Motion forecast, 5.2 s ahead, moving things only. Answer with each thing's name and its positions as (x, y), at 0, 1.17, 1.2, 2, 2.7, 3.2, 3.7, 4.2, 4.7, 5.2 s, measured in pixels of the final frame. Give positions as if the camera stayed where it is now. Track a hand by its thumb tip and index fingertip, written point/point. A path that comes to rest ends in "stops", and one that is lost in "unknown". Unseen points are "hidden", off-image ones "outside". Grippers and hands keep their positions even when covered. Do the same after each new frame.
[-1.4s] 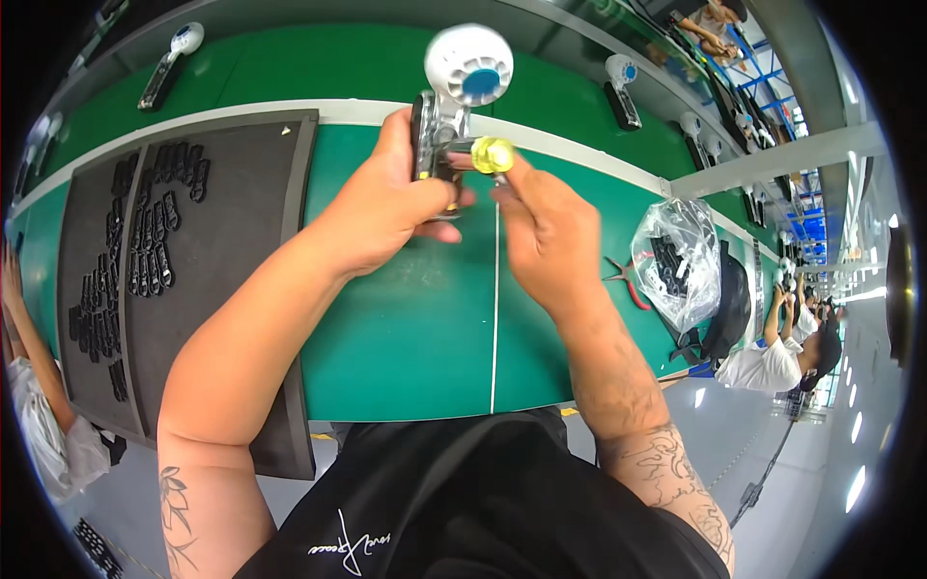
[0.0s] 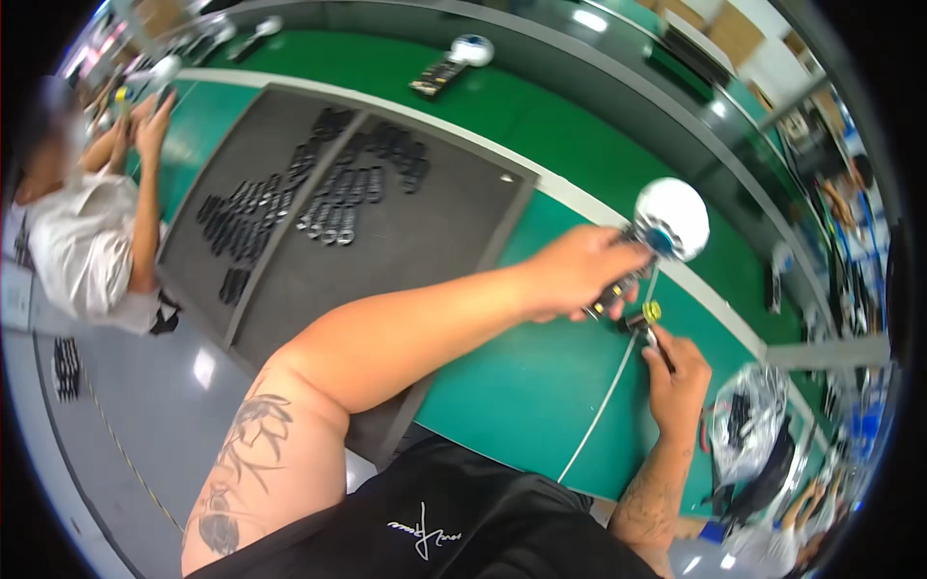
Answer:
small mallet with yellow and black head: (652, 336) (621, 308) (626, 309) (636, 314) (631, 326) (631, 326) (631, 326) (631, 326) (625, 308) (639, 306)
handheld fan with white head: (649, 249) (590, 189) (596, 192) (617, 222) (646, 238) (685, 274) (663, 156) (704, 193) stops
left hand: (637, 255)/(637, 273) (576, 220)/(593, 212) (581, 222)/(599, 213) (610, 222)/(616, 230) (607, 285)/(625, 257) (614, 295)/(626, 275) (606, 265)/(610, 261) (608, 271)/(611, 269) (596, 269)/(599, 268) (579, 272)/(585, 267)
right hand: (653, 356)/(656, 331) (621, 318)/(619, 295) (625, 319)/(622, 296) (635, 327)/(630, 303) (650, 322)/(674, 279) (711, 276)/(713, 249) (652, 187)/(674, 160) (645, 285)/(658, 254) (627, 318)/(633, 294) (647, 324)/(642, 331)

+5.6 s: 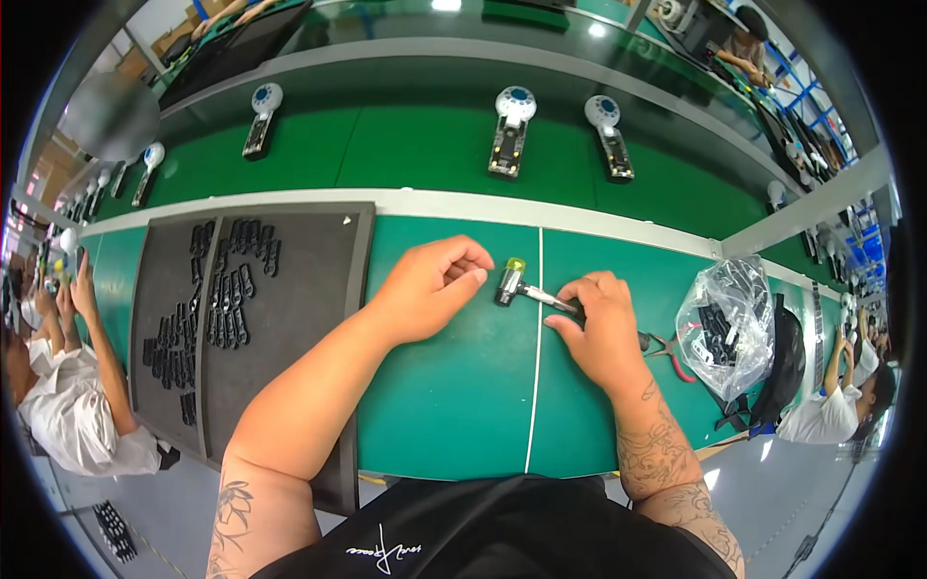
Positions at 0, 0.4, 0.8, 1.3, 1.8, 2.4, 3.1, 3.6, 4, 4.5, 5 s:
small mallet with yellow and black head: (545, 298) (542, 310) (515, 303) (516, 311) (511, 301) (498, 298) (473, 276) (455, 264) (428, 338) stops
handheld fan with white head: (148, 172) (148, 172) (148, 172) (148, 172) (148, 172) (182, 169) (154, 163) (239, 218) (374, 225) (411, 248) (406, 232)
black plastic button panel: hidden hidden hidden hidden hidden hidden hidden hidden hidden (451, 292) (472, 292)
left hand: (475, 281)/(483, 273) (469, 283)/(477, 276) (479, 293)/(489, 273) (481, 304)/(494, 281) (485, 285)/(489, 270) (186, 188)/(175, 191) (155, 174)/(160, 174) (224, 278)/(216, 253) (384, 304)/(378, 259) (431, 299)/(437, 276) (425, 322)/(421, 259)
right hand: (561, 320)/(566, 301) (550, 322)/(554, 310) (548, 322)/(552, 301) (558, 320)/(562, 305) (553, 310)/(560, 302) (537, 319)/(538, 308) (515, 293)/(518, 285) (491, 278)/(498, 269) (441, 313)/(437, 264) (466, 311)/(461, 271) (483, 302)/(482, 257)

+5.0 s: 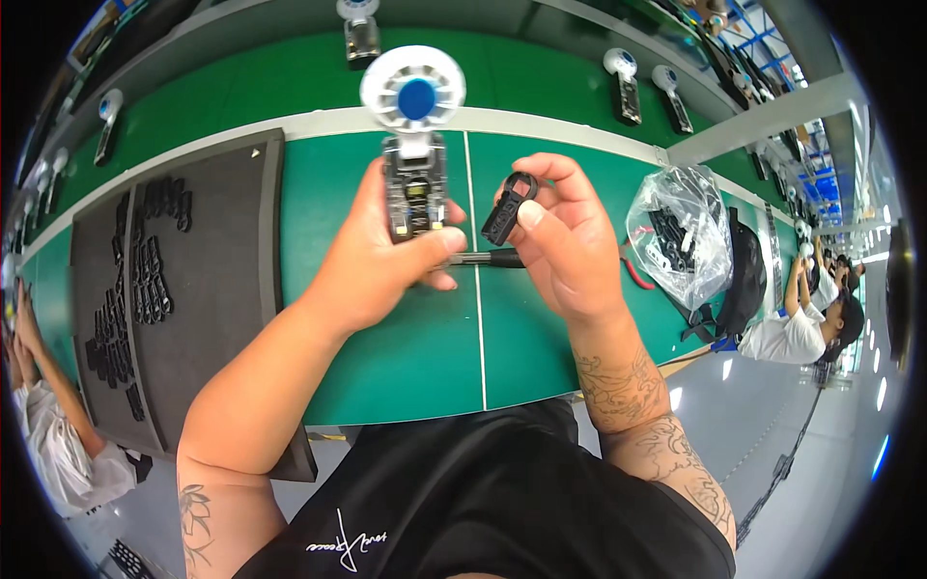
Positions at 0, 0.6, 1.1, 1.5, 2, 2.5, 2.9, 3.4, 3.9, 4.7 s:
small mallet with yellow and black head: (485, 259) (485, 259) (541, 168) (475, 240) (489, 193) (559, 246) (474, 205) (556, 204) (503, 187) (477, 206)
handheld fan with white head: (414, 145) (437, 145) (428, 144) (421, 143) (398, 143) (408, 138) (412, 134) (408, 133) (414, 153) (422, 170)
black plastic button panel: (508, 207) (435, 203) (431, 196) (427, 191) (410, 184) (425, 188) (415, 181) (414, 188) (414, 210) (409, 226)
right hand: (524, 217)/(516, 169) (477, 235)/(481, 194) (541, 211)/(544, 185) (516, 249)/(490, 212) (519, 221)/(503, 181) (525, 225)/(503, 182) (527, 233)/(499, 193) (519, 227)/(493, 179) (513, 209)/(498, 178) (491, 224)/(477, 202)

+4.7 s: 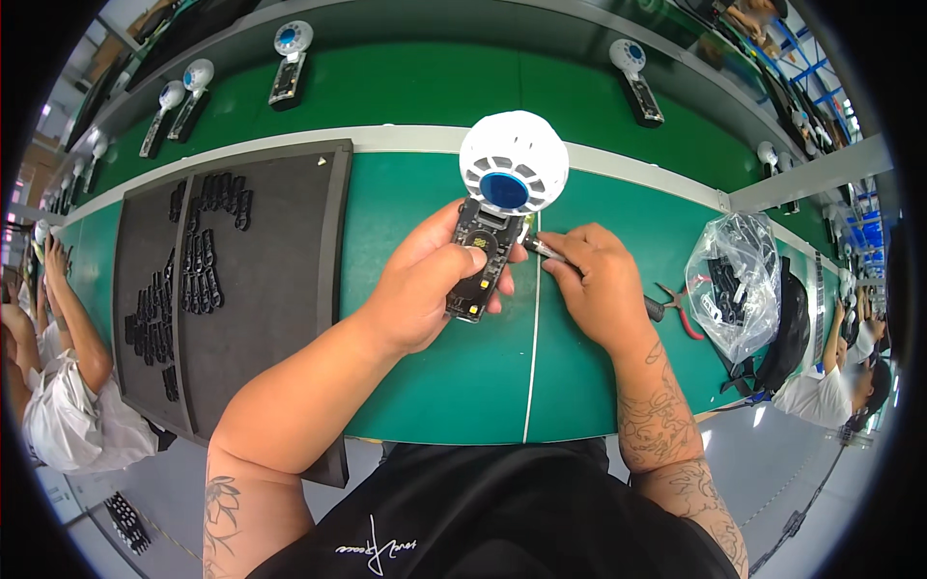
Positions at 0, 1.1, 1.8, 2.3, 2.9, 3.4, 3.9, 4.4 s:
small mallet with yellow and black head: (547, 250) (540, 249) (534, 240) (537, 243) (531, 242) (538, 246) (526, 252) (511, 260)
handheld fan with white head: (497, 210) (118, 176) (105, 240) (99, 262) stops
handheld fan with white head: (162, 117) (162, 117) (162, 117) (201, 90) (198, 189) (231, 195) (555, 316) (502, 153)
left hand: (476, 269)/(509, 217) (159, 188)/(154, 185) (112, 251)/(101, 263) (202, 118)/(182, 112) (227, 214)/(205, 204) (251, 219)/(233, 210) (479, 290)/(494, 265) (507, 223)/(495, 180)

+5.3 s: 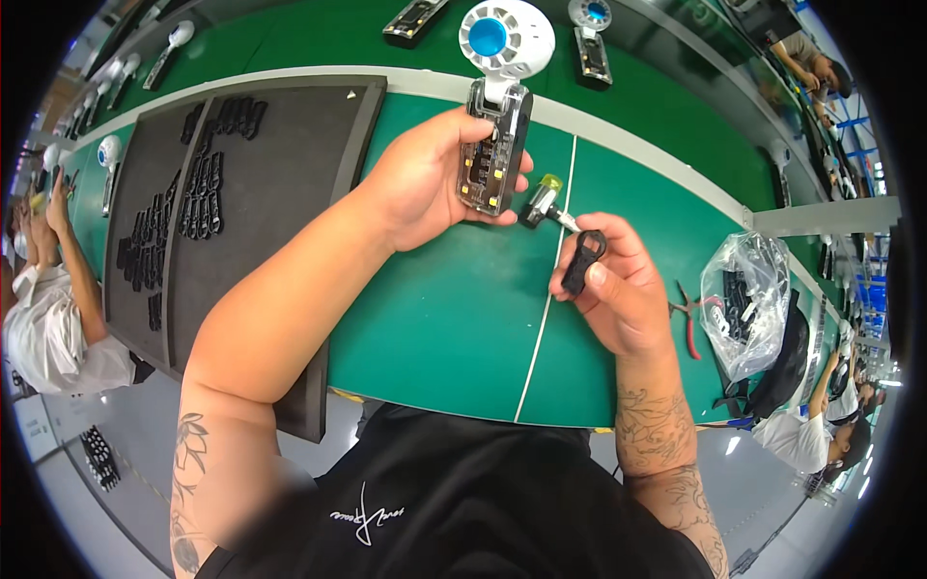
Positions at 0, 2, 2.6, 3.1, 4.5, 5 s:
small mallet with yellow and black head: (562, 219) (562, 219) (603, 215) (828, 305) (636, 165) (559, 213)
handheld fan with white head: (498, 104) (523, 89) (484, 68) (482, 62) (524, 73) (511, 100)
black plastic button panel: (584, 262) (558, 146) (532, 116) (512, 135) (506, 127) (477, 171)
left hand: (480, 125)/(512, 127) (543, 190)/(550, 121) (528, 174)/(528, 112) (521, 190)/(520, 125) (514, 155)/(526, 108) (487, 142)/(515, 123)
right hand: (587, 271)/(576, 215) (578, 181)/(585, 165) (620, 247)/(612, 216) (759, 285)/(794, 221) (630, 211)/(629, 166) (573, 238)/(565, 207)

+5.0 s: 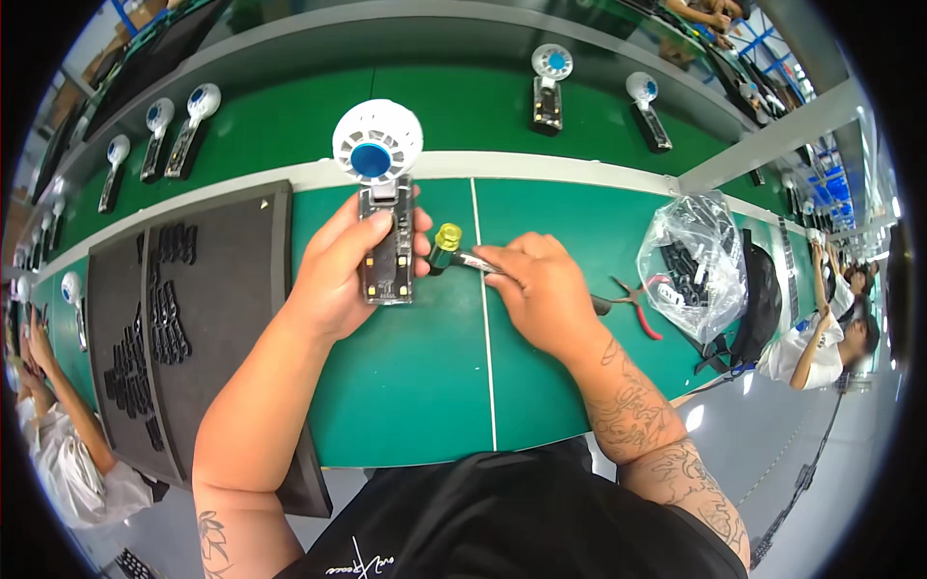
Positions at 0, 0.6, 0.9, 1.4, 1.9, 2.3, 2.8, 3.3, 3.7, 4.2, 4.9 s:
small mallet with yellow and black head: (475, 262) (477, 257) (474, 252) (453, 281) stops
handheld fan with white head: (382, 195) (395, 195) (394, 184) (382, 186) (346, 96) (438, 68) stops
handheld fan with white head: (193, 127) (193, 127) (193, 127) (193, 127) (193, 127) (193, 127) (407, 54) (528, 176) (527, 196) (516, 209) (482, 145)
black plastic button panel: (385, 252) (404, 233) (403, 226) (392, 230) hidden hidden hidden hidden hidden hidden hidden
black plastic button panel: hidden hidden hidden hidden hidden hidden (153, 273) (153, 273) (185, 238) (182, 260) (506, 253)
left hand: (385, 224)/(409, 193) (404, 252)/(421, 192) (401, 248)/(419, 193) (392, 235)/(407, 180) (364, 198)/(395, 160) (360, 177)/(407, 177) (309, 155)/(368, 148) (385, 166)/(425, 176) (404, 175)/(433, 188) (418, 187)/(438, 198) (385, 191)/(415, 192)
right hand: (499, 277)/(483, 251) (499, 274)/(484, 247) (500, 273)/(484, 245) (473, 280)/(472, 210) (381, 167)/(363, 102) (303, 110)/(322, 97) (305, 91)/(312, 99) (211, 214)/(194, 215) (213, 220)/(198, 224) (206, 231)/(197, 233) (539, 237)/(512, 214)

